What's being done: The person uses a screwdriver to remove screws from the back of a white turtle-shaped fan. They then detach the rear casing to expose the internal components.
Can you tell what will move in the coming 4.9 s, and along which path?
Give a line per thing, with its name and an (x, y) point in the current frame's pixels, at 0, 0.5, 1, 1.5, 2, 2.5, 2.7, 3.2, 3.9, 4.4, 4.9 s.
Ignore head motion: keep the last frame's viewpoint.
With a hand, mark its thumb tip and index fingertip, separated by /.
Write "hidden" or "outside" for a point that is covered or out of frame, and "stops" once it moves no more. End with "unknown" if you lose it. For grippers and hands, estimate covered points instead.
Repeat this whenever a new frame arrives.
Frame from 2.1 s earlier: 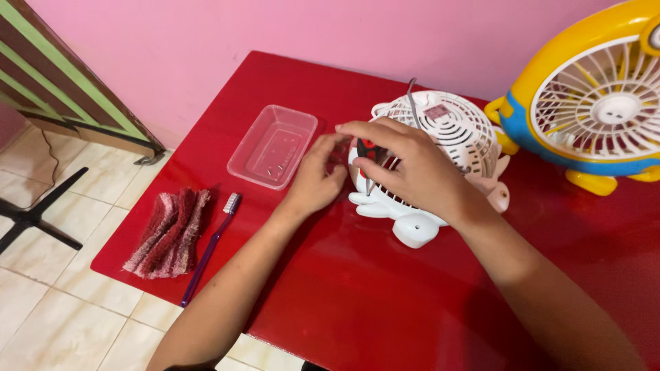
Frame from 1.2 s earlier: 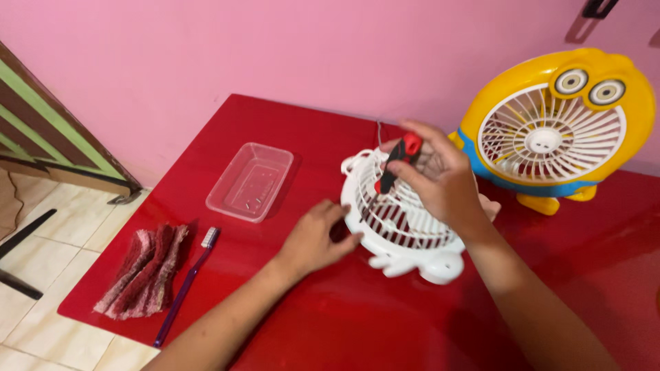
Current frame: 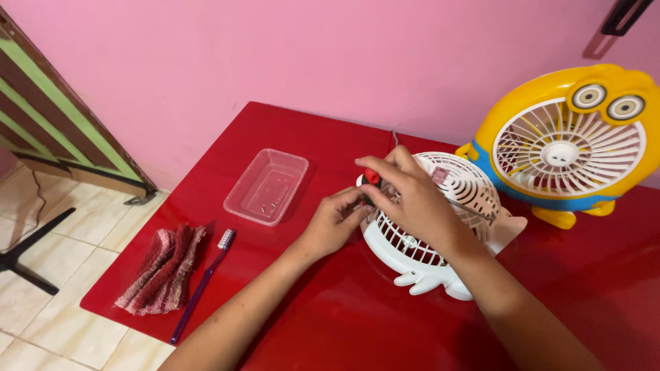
left hand: (369, 209)/(376, 193) (374, 206)/(358, 200) (369, 209)/(363, 204) (373, 207)/(359, 203) (367, 213)/(372, 196) (379, 211)/(360, 199) (377, 207)/(369, 190) (374, 207)/(377, 180) (375, 208)/(385, 184) (382, 203)/(375, 177) (372, 203)/(366, 189)
right hand: (365, 192)/(359, 161) (359, 186)/(353, 158) (366, 196)/(349, 161) (365, 179)/(365, 159) (370, 191)/(361, 169) (369, 177)/(376, 157) (370, 181)/(366, 158) (373, 181)/(377, 162) (385, 185)/(372, 165) (371, 174)/(377, 153) (370, 186)/(364, 162)

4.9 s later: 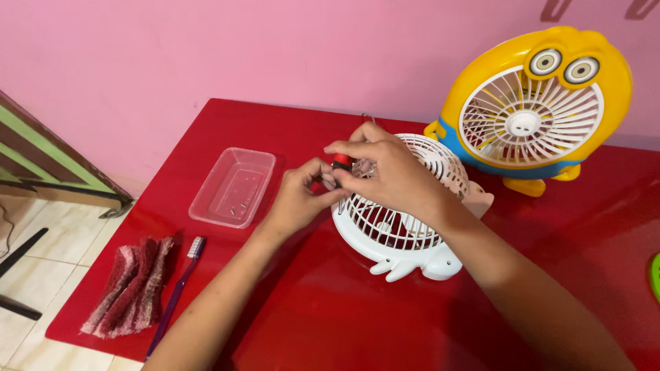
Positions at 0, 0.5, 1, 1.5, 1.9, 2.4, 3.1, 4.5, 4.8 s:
left hand: (347, 192)/(339, 178) (345, 194)/(347, 179) (342, 199)/(348, 189) (351, 200)/(345, 182) (348, 195)/(339, 177) (346, 197)/(353, 180) (345, 191)/(348, 171) (340, 193)/(346, 170) (349, 196)/(339, 180)
right hand: (339, 175)/(331, 151) (340, 175)/(323, 151) (334, 174)/(321, 147) (337, 175)/(330, 149) (332, 171)/(327, 150) (340, 175)/(326, 152) (351, 166)/(333, 141) (337, 160)/(325, 132) (330, 166)/(327, 144)

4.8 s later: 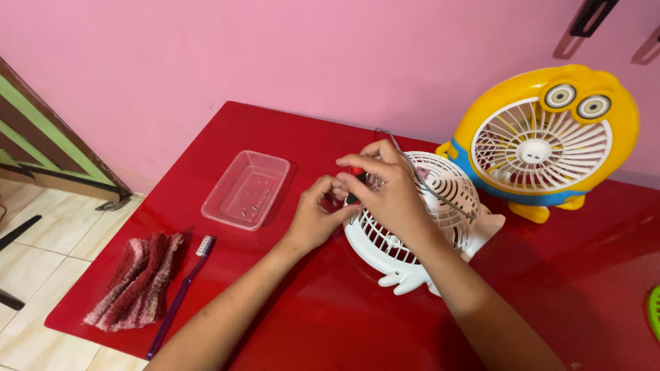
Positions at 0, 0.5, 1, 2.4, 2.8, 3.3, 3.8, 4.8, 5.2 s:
white plastic fan: (415, 220) (415, 220) (415, 220) (421, 251) stops
red and black screwdriver: (353, 193) (352, 189) (352, 189) (392, 217) (371, 179) (354, 172) (349, 186) (347, 195) (344, 197)
left hand: (357, 209)/(349, 192) (352, 206)/(354, 190) (348, 206)/(357, 190) (349, 214)/(343, 212) (348, 211)/(344, 218) (337, 222)/(353, 222) (331, 220)/(353, 211) (357, 215)/(346, 198) (347, 213)/(348, 200)
right hand: (344, 179)/(343, 158) (348, 182)/(346, 159) (350, 181)/(345, 153) (387, 222)/(380, 171) (366, 182)/(368, 138) (352, 177)/(349, 136) (344, 186)/(338, 149) (340, 183)/(339, 162) (341, 196)/(326, 172)

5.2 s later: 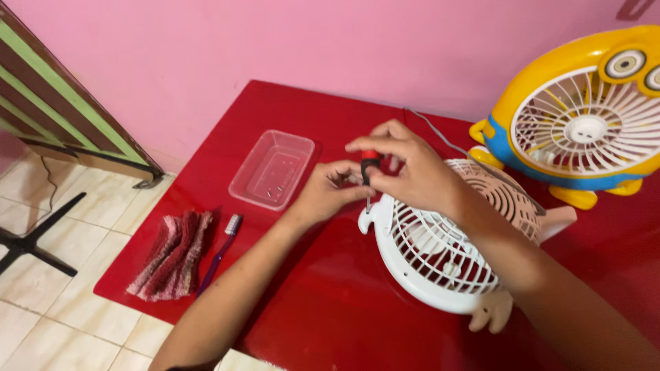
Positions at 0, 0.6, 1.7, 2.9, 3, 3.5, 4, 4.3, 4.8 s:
white plastic fan: (454, 239) (454, 239) (454, 239) (440, 238) (443, 239) (455, 237) (452, 218) (461, 192) (534, 200)
red and black screwdriver: (368, 175) (371, 176) (368, 175) (257, 240) (258, 242) (265, 244) stops
left hand: (372, 192)/(373, 179) (375, 193)/(369, 174) (364, 199)/(364, 179) (251, 256)/(243, 255) (254, 256)/(245, 253) (363, 222)/(355, 207) (368, 196)/(368, 184) (405, 129)/(402, 102) (581, 135)/(600, 83)
right hand: (366, 175)/(350, 148) (365, 172)/(352, 145) (368, 174)/(353, 139) (418, 205)/(413, 178) (427, 210)/(421, 183) (451, 243)/(460, 191) (474, 273)/(500, 180) (471, 255)/(545, 161) (516, 272)/(591, 190)

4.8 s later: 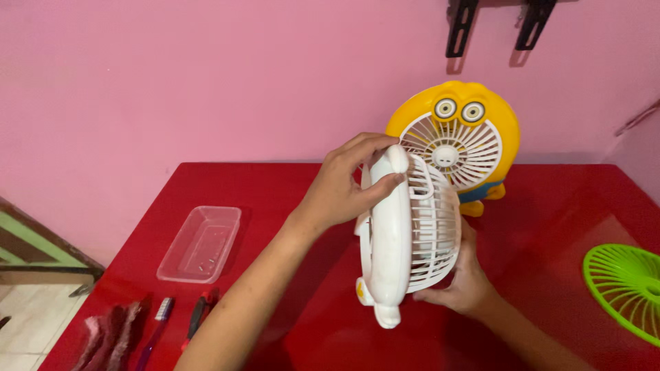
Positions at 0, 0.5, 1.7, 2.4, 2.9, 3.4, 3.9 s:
left hand: (398, 178)/(397, 141) (414, 180)/(416, 142) (416, 176)/(413, 142) (422, 217)/(415, 139) (418, 209)/(413, 143) (413, 207)/(407, 141) (409, 204)/(408, 136)
right hand: (415, 294)/(450, 212) (416, 192)/(422, 147) (420, 172)/(423, 163) (414, 181)/(419, 148) (416, 178)/(421, 153) (418, 175)/(423, 148) (414, 173)/(420, 147)

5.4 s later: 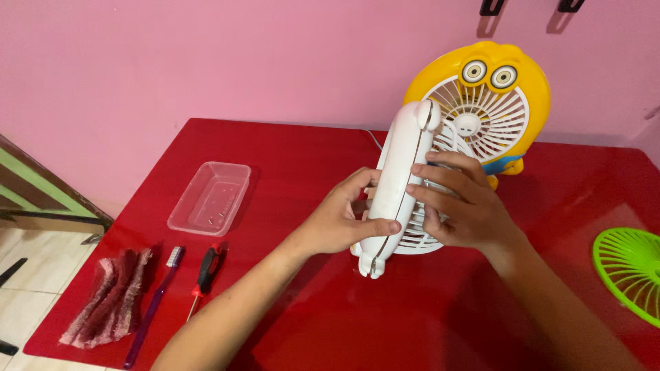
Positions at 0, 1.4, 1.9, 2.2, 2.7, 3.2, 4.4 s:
white plastic fan: (412, 185) (441, 166) (441, 166) (441, 166) (354, 171) (352, 173) (361, 166)
red and black screwdriver: (204, 276) (238, 256) (301, 272) (362, 254) (416, 219) (413, 218) (392, 211)
left hand: (396, 228)/(394, 187) (259, 265)/(248, 242) (293, 282)/(298, 260) (327, 253)/(317, 206) (325, 205)/(309, 155) (324, 206)/(309, 157) (322, 197)/(309, 156)
right hand: (432, 200)/(410, 189) (313, 270)/(306, 255) (315, 288)/(318, 260) (371, 268)/(372, 246) (418, 234)/(424, 216) (418, 232)/(421, 213) (406, 225)/(399, 200)

